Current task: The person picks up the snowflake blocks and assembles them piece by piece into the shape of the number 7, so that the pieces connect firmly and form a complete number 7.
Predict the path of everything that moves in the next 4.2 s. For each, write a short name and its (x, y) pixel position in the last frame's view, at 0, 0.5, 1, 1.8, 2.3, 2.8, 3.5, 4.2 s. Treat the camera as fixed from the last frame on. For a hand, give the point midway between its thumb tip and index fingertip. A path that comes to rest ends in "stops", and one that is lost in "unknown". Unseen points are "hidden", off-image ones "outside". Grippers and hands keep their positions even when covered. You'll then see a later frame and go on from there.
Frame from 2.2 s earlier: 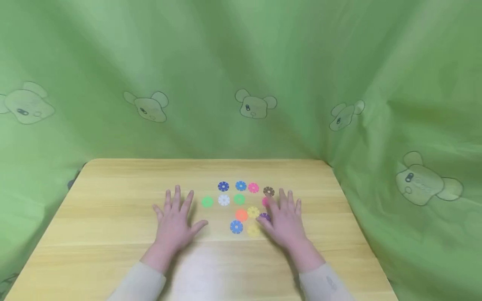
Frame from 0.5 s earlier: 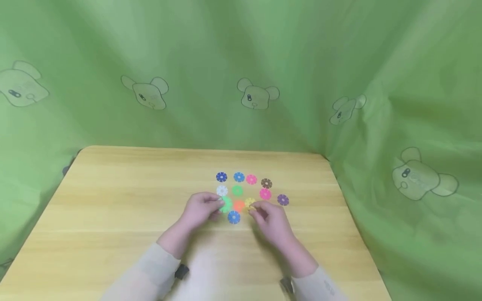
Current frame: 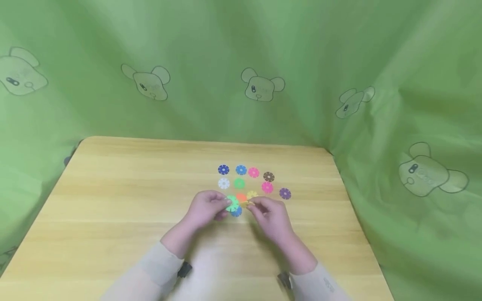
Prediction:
green snowflake block: (232, 203) (234, 205) (232, 216) (217, 218) (208, 209) stops
yellow snowflake block: (244, 203) (243, 206) (239, 216) (234, 219) (221, 209) (220, 205) stops
purple snowflake block: (263, 202) (263, 202) (263, 202) (263, 202) (263, 202) (263, 202) (262, 206) (248, 203)
left hand: (241, 201) (243, 203) (242, 213) (241, 216) (233, 206) stops
right hand: (260, 204) (258, 207) (254, 216) (253, 213) (274, 205) (275, 204) (273, 204) (261, 199)

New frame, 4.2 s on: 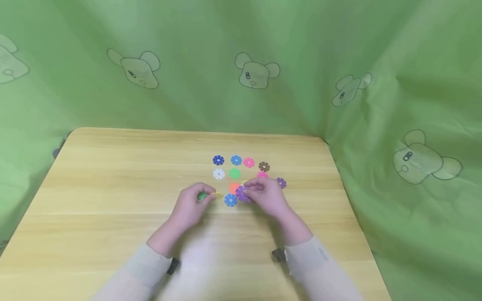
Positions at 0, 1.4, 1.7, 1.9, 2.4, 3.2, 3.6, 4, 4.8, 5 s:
yellow snowflake block: (217, 195) (224, 203) (223, 204) (224, 204) (214, 199) (215, 198) (215, 197) (216, 197) (220, 199) (221, 199)
purple snowflake block: (243, 193) (235, 204) (233, 205) (231, 205) (221, 199) (221, 197) (222, 196) (224, 196) (228, 199) (229, 200)
purple snowflake block: (281, 182) (281, 182) (281, 182) (281, 182) (281, 183) (281, 183) (269, 181) (250, 187) (238, 198) (238, 198)
left hand: (228, 194) (234, 202) (234, 204) (237, 203) (233, 198) (232, 197) (232, 197) (234, 196) (237, 199) (238, 199)
right hand: (256, 188) (249, 198) (247, 199) (246, 199) (286, 171) (290, 181) (283, 179) (265, 185) (254, 197) (254, 198)

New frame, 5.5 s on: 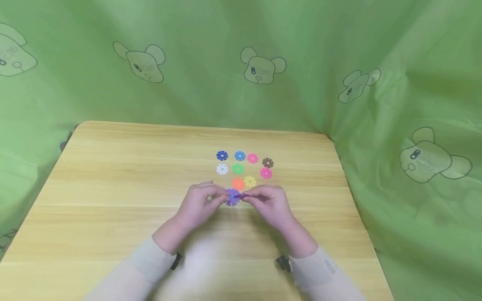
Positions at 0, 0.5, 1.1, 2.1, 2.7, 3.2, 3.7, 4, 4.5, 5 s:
purple snowflake block: (232, 197) hidden hidden (224, 199) (224, 200) (223, 198) stops
purple snowflake block: (240, 196) (237, 192) (231, 192) (232, 195) (232, 195) (231, 193) (229, 189) stops
pink snowflake block: (266, 173) (266, 173) (266, 173) (266, 173) (267, 176) (266, 177) (259, 175) (255, 178) (246, 184) (241, 188)
right hand: (255, 197) (253, 192) (282, 169) (278, 173) (279, 176) (280, 174) (271, 172) (267, 174) (260, 179) (254, 184)

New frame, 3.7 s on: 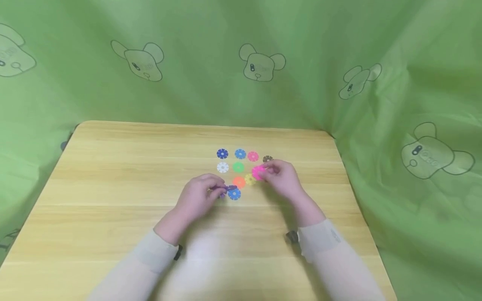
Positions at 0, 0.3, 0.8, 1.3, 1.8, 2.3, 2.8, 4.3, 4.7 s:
purple snowflake block: (222, 194) (222, 193) (221, 194) (220, 195) (222, 194) (222, 195) (222, 196) (223, 210) (217, 207)
purple snowflake block: (230, 187) (230, 186) (229, 187) (228, 188) (230, 187) (231, 187) (230, 190) (226, 199) (221, 196)
pink snowflake block: (259, 173) (255, 176) (246, 182) (241, 186) (240, 186) (241, 186) (240, 188) (232, 190) (222, 185)
right hand: (272, 170) (267, 171) (260, 177) (255, 181) (255, 182) (255, 182) (253, 185) (247, 182) (269, 173)

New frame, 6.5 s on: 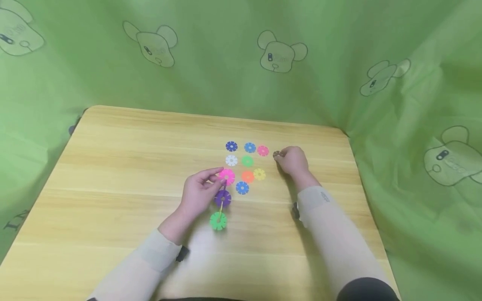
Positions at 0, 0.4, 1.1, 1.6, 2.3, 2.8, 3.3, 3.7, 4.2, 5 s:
brown snowflake block: (277, 156) (278, 155) (277, 159) (270, 160) (257, 169) (248, 174) (243, 178) (242, 179) (241, 178) (239, 178)
right hand: (290, 155) (290, 155) (289, 158) (282, 159) (271, 167) (263, 173) (258, 176) (257, 177) (255, 178) (252, 178)

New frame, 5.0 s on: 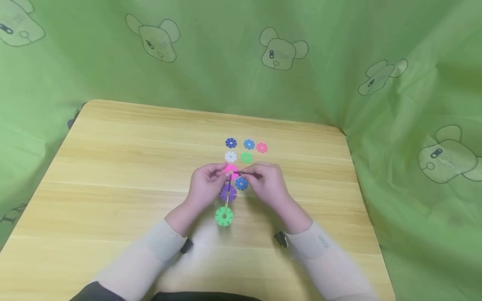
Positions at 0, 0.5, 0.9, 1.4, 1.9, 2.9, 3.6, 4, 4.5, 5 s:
yellow snowflake block: (227, 203) (230, 204) (228, 206) (222, 205) (218, 207) (216, 208) stops
purple snowflake block: (228, 193) (231, 193) (230, 197) (225, 196) (222, 197) stops
pink snowflake block: (230, 172) (233, 172) (229, 175) (218, 176) (214, 177) stops
brown snowflake block: (240, 172) (243, 173) (238, 174) (234, 174) (230, 176) stops
right hand: (252, 173) (255, 174) (254, 174) (265, 169) (274, 162) (269, 168) (270, 169) (271, 168) (273, 166) (265, 166)

